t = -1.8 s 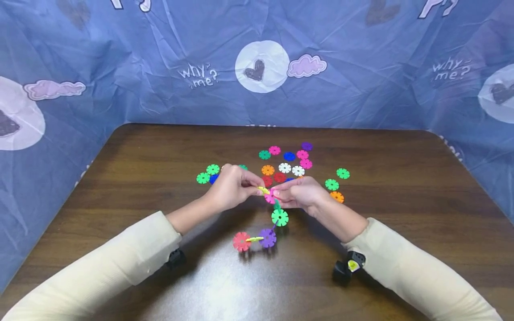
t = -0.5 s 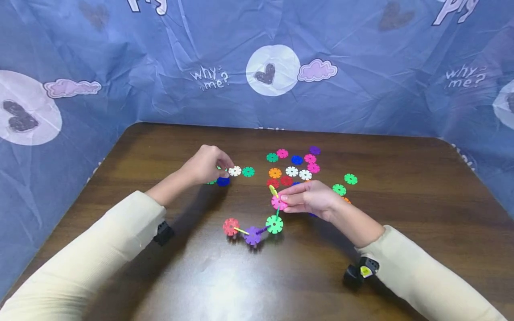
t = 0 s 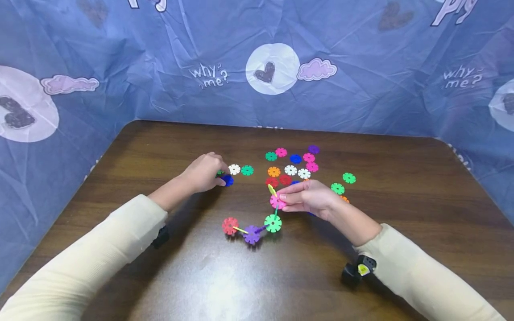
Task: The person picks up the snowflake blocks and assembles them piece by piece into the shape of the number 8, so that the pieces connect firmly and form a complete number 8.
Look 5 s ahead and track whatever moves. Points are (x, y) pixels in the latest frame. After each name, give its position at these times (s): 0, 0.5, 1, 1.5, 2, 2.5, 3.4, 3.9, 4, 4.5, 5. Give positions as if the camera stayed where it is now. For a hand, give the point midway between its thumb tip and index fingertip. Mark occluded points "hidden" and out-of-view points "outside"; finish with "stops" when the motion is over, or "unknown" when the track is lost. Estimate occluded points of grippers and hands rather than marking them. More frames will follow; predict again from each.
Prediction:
multicolored snowflake block chain: (273, 223) (274, 227) (276, 227) (277, 228) (276, 232) (278, 228) (259, 245) stops
blue snowflake block: (226, 180) (248, 191) (258, 186) (260, 190) (260, 192) (262, 190) (270, 202) stops
light green snowflake block: (209, 177) (209, 177) (209, 177) (209, 177) (209, 177) (209, 177) (209, 177) (209, 177) (209, 177) (210, 177) (219, 181)
left hand: (226, 180) (244, 187) (255, 182) (258, 186) (260, 189) (260, 187) (265, 196) (264, 197) (258, 191) (209, 173) (218, 179)
right hand: (276, 195) (274, 197) (273, 198) (272, 199) (271, 202) (272, 199) (271, 194) (269, 200) (269, 199) (269, 199) (265, 200)

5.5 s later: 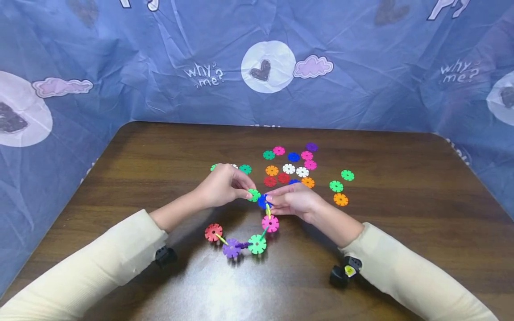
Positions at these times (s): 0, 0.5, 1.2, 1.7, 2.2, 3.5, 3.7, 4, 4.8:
multicolored snowflake block chain: (257, 243) (266, 250) (250, 251) (247, 250) (247, 246) (248, 249) (248, 249) (250, 251) (259, 249)
blue snowflake block: (265, 202) (263, 206) (269, 208) (268, 209) (268, 205) (269, 209) (269, 210) (269, 209) (274, 208)
light green snowflake block: (253, 195) (258, 199) (263, 197) (261, 197) (261, 193) (263, 198) (263, 198) (263, 199) (268, 199)
light green snowflake block: (214, 168) (214, 168) (214, 168) (216, 168) (217, 168) (232, 184) (245, 188) (253, 187) (259, 189)
left hand: (252, 194) (256, 199) (262, 198) (236, 169) (217, 168) (231, 181) (243, 184) (251, 182) (258, 184)

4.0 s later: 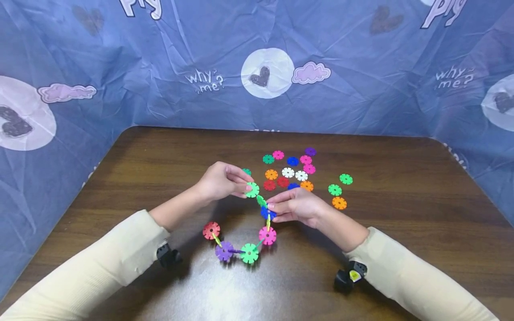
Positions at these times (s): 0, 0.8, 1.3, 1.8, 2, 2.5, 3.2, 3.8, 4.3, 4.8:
multicolored snowflake block chain: (250, 253) (259, 252) (262, 248) (263, 241) (264, 243) (270, 250) (264, 240) (245, 246) (235, 247) (234, 253)
blue snowflake block: (268, 212) (273, 211) (275, 207) (276, 201) (277, 203) (277, 208) (276, 202) (270, 210) (271, 219) (271, 226)
light green snowflake block: (262, 202) (267, 202) (268, 198) (270, 192) (271, 194) (270, 199) (271, 193) (267, 201) (268, 209) (270, 214)
light green snowflake block: (252, 190) (258, 192) (261, 190) (261, 185) (262, 186) (261, 192) (264, 185) (261, 191) (266, 198) (267, 203)
left hand: (250, 185) (258, 187) (259, 186) (258, 181) (260, 182) (260, 189) (261, 182) (257, 186) (262, 192) (247, 171)
right hand: (264, 203) (267, 202) (269, 200) (274, 194) (274, 197) (272, 200) (273, 194) (269, 202) (264, 188) (265, 195)

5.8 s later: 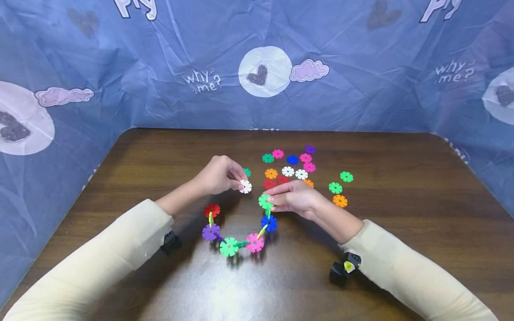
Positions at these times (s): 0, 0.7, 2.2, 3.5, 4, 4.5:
multicolored snowflake block chain: (230, 247) (231, 248) (212, 235) (231, 245) stops
blue snowflake block: (269, 223) (272, 224) (258, 226) (273, 228) stops
white snowflake block: (245, 186) (256, 192) (259, 192) (265, 195) stops
teal snowflake block: (247, 172) hidden hidden (244, 176) (254, 184) (257, 186)
left hand: (242, 184) (252, 189) (257, 192) (242, 175) (252, 182) (254, 184)

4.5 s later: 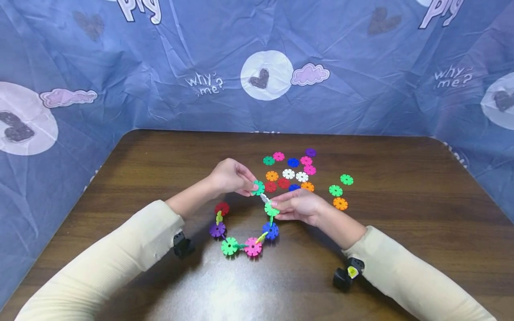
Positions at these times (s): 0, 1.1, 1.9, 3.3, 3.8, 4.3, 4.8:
multicolored snowflake block chain: (230, 246) (233, 253) (220, 239) (248, 245) stops
blue snowflake block: (271, 231) (274, 235) (263, 235) (293, 247) stops
light green snowflake block: (271, 219) (274, 223) (267, 224) (297, 238) stops
light green snowflake block: (271, 209) (273, 212) (271, 212) (302, 226) stops
white snowflake block: (265, 199) (266, 203) (266, 201) (298, 213) (305, 215) stops
teal snowflake block: (258, 188) (260, 195) (262, 191) (293, 204) stops
red snowflake block: (271, 186) (271, 186) (271, 186) (271, 186) (271, 187) (267, 184) (262, 179)
right hand: (267, 201) (268, 204) (267, 190) (290, 199) (297, 200) (295, 200) (292, 199)

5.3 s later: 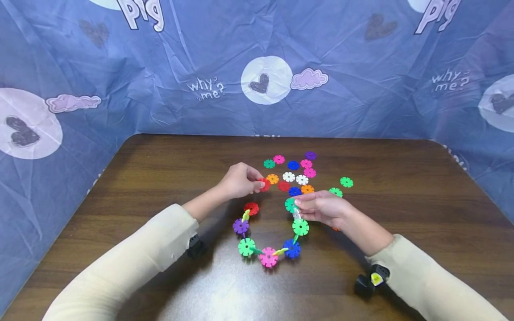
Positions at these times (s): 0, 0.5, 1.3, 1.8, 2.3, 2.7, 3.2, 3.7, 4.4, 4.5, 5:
multicolored snowflake block chain: (247, 247) (239, 250) (236, 245) (235, 245) (241, 242) (254, 245) (252, 243) (253, 238) (245, 243) (245, 245) (238, 221)
blue snowflake block: (292, 249) (283, 251) (283, 248) (279, 246) (285, 253) (298, 258) (297, 255) (295, 251) (290, 254) (291, 255) (273, 242)
light green snowflake block: (296, 238) (288, 239) (287, 238) (284, 236) (292, 244) (305, 249) (304, 246) (302, 242) (296, 244) (297, 245) (282, 235)
light green snowflake block: (300, 226) (293, 227) (291, 228) (290, 225) (299, 234) (312, 239) (310, 236) (309, 233) (303, 235) (303, 235) (291, 227)
white snowflake block: (297, 215) (288, 215) (287, 216) (286, 212) (297, 220) (310, 224) (309, 223) (308, 220) (301, 221) (301, 222) (293, 215)
teal snowflake block: (292, 205) (283, 205) (282, 207) (282, 203) (294, 211) (306, 216) (305, 213) (304, 210) (297, 212) (296, 213) (292, 206)
red snowflake block: (263, 185) (269, 194) (274, 200) (273, 196) (285, 203) (298, 207) (297, 204) (297, 202) (289, 204) (288, 205) (286, 196)
red snowflake block: (284, 186) (284, 186) (284, 186) (284, 186) (284, 186) (284, 186) (284, 189) (281, 184) (280, 197) (278, 199) (278, 190)
left hand: (262, 185) (266, 192) (271, 199) (269, 195) (274, 189) (278, 182) (279, 188) (279, 183) (276, 195) (276, 197) (275, 188)
right hand: (288, 201) (281, 200) (280, 201) (279, 197) (290, 204) (301, 210) (300, 207) (300, 205) (291, 206) (289, 207) (287, 201)

